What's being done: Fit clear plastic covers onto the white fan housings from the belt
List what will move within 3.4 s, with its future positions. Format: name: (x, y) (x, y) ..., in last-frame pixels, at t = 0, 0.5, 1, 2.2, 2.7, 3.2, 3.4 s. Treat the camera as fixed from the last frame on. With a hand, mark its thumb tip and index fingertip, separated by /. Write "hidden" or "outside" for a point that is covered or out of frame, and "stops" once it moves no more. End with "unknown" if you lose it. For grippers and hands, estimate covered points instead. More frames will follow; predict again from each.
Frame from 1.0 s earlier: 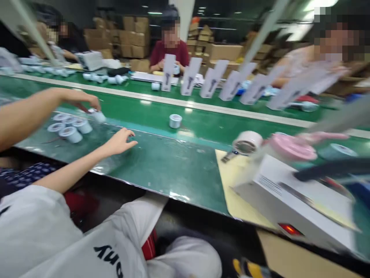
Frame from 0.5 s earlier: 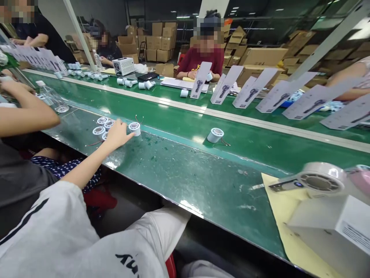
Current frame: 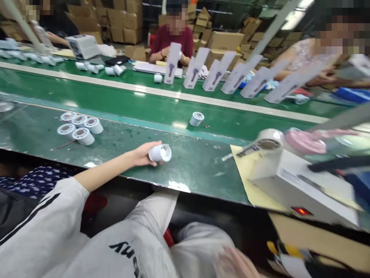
white fan housing: (160, 153) (201, 217) (207, 226) (211, 239) (208, 240) (206, 241) (207, 236)
clear plastic cover: hidden (208, 235) (219, 236) (219, 251) (216, 255) (214, 256) (217, 250)
left hand: (162, 142)/(164, 154) (202, 224)/(202, 214) (199, 243)/(211, 219) (191, 254)/(222, 232) (189, 255)/(221, 234) (192, 254)/(220, 236) (197, 250)/(215, 227)
right hand: (204, 237)/(208, 214) (195, 227)/(197, 230) (212, 240)/(209, 235) (222, 250)/(214, 234) (227, 239)/(208, 238) (222, 232)/(192, 236) (222, 256)/(209, 228)

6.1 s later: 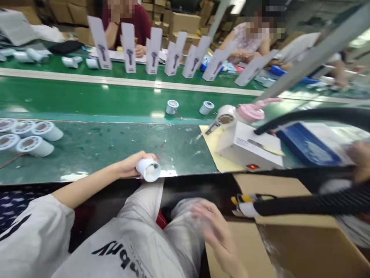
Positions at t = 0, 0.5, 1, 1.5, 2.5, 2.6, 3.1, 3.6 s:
white fan housing: (149, 169) (175, 197) (182, 203) (183, 210) (183, 214) (183, 215) (182, 215) (182, 212)
clear plastic cover: hidden (192, 212) (198, 210) (200, 218) (200, 224) (200, 225) (197, 225) (199, 222)
left hand: (152, 155)/(154, 164) (184, 202)/(186, 197) (182, 217)/(192, 196) (181, 228)/(197, 200) (178, 231)/(198, 206) (178, 232)/(198, 206) (177, 230)/(198, 210) (181, 227)/(192, 200)

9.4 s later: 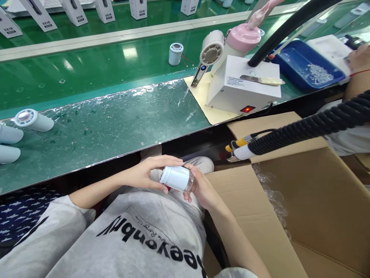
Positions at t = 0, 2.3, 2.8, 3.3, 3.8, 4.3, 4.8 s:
white fan housing: (176, 178) (185, 176) (194, 175) (193, 178) (192, 181) (175, 180) (177, 181)
clear plastic cover: (190, 182) outside hidden hidden hidden hidden hidden
clear plastic cover: hidden hidden hidden hidden (304, 221) (189, 172) (191, 184)
left hand: (168, 196)/(186, 164) (184, 168)/(186, 169) (194, 163)/(192, 170) unknown
right hand: (190, 164)/(182, 173) outside (286, 216)/(285, 219) (256, 203)/(256, 205) (360, 239)/(317, 229) (185, 181)/(181, 178) (191, 179)/(193, 187)

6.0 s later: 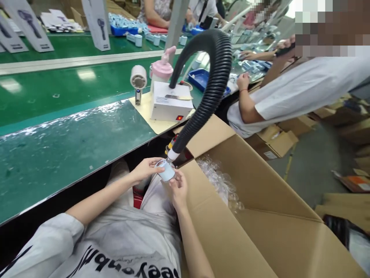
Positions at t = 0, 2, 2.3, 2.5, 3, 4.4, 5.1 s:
white fan housing: (166, 170) hidden (120, 175) (133, 177) (126, 183) (121, 198) (124, 199)
clear plastic cover: hidden hidden (220, 177) (230, 179) (147, 184) (139, 196) (144, 198)
right hand: (171, 179)/(172, 171) (205, 169)/(206, 168) (215, 171)/(219, 176) (223, 177)/(220, 178) (139, 191)/(139, 190) (136, 191)/(138, 186) (138, 180)/(138, 190)

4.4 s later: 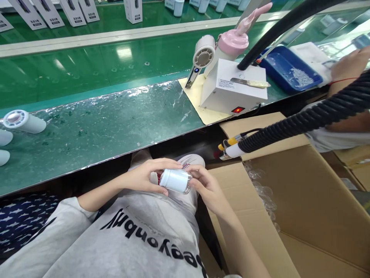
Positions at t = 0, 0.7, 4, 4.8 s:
white fan housing: (175, 180) (175, 181) (140, 58) (140, 58)
white fan housing: (25, 121) (25, 121) (114, 132) (165, 163)
clear plastic cover: hidden hidden (209, 174) (185, 169)
left hand: (169, 199)/(185, 168) (168, 199)/(185, 169) (112, 117)/(126, 129) (169, 165)/(174, 167)
right hand: (189, 177)/(185, 172) (188, 166)/(180, 176) (187, 170)/(181, 156) (174, 175)/(173, 169)

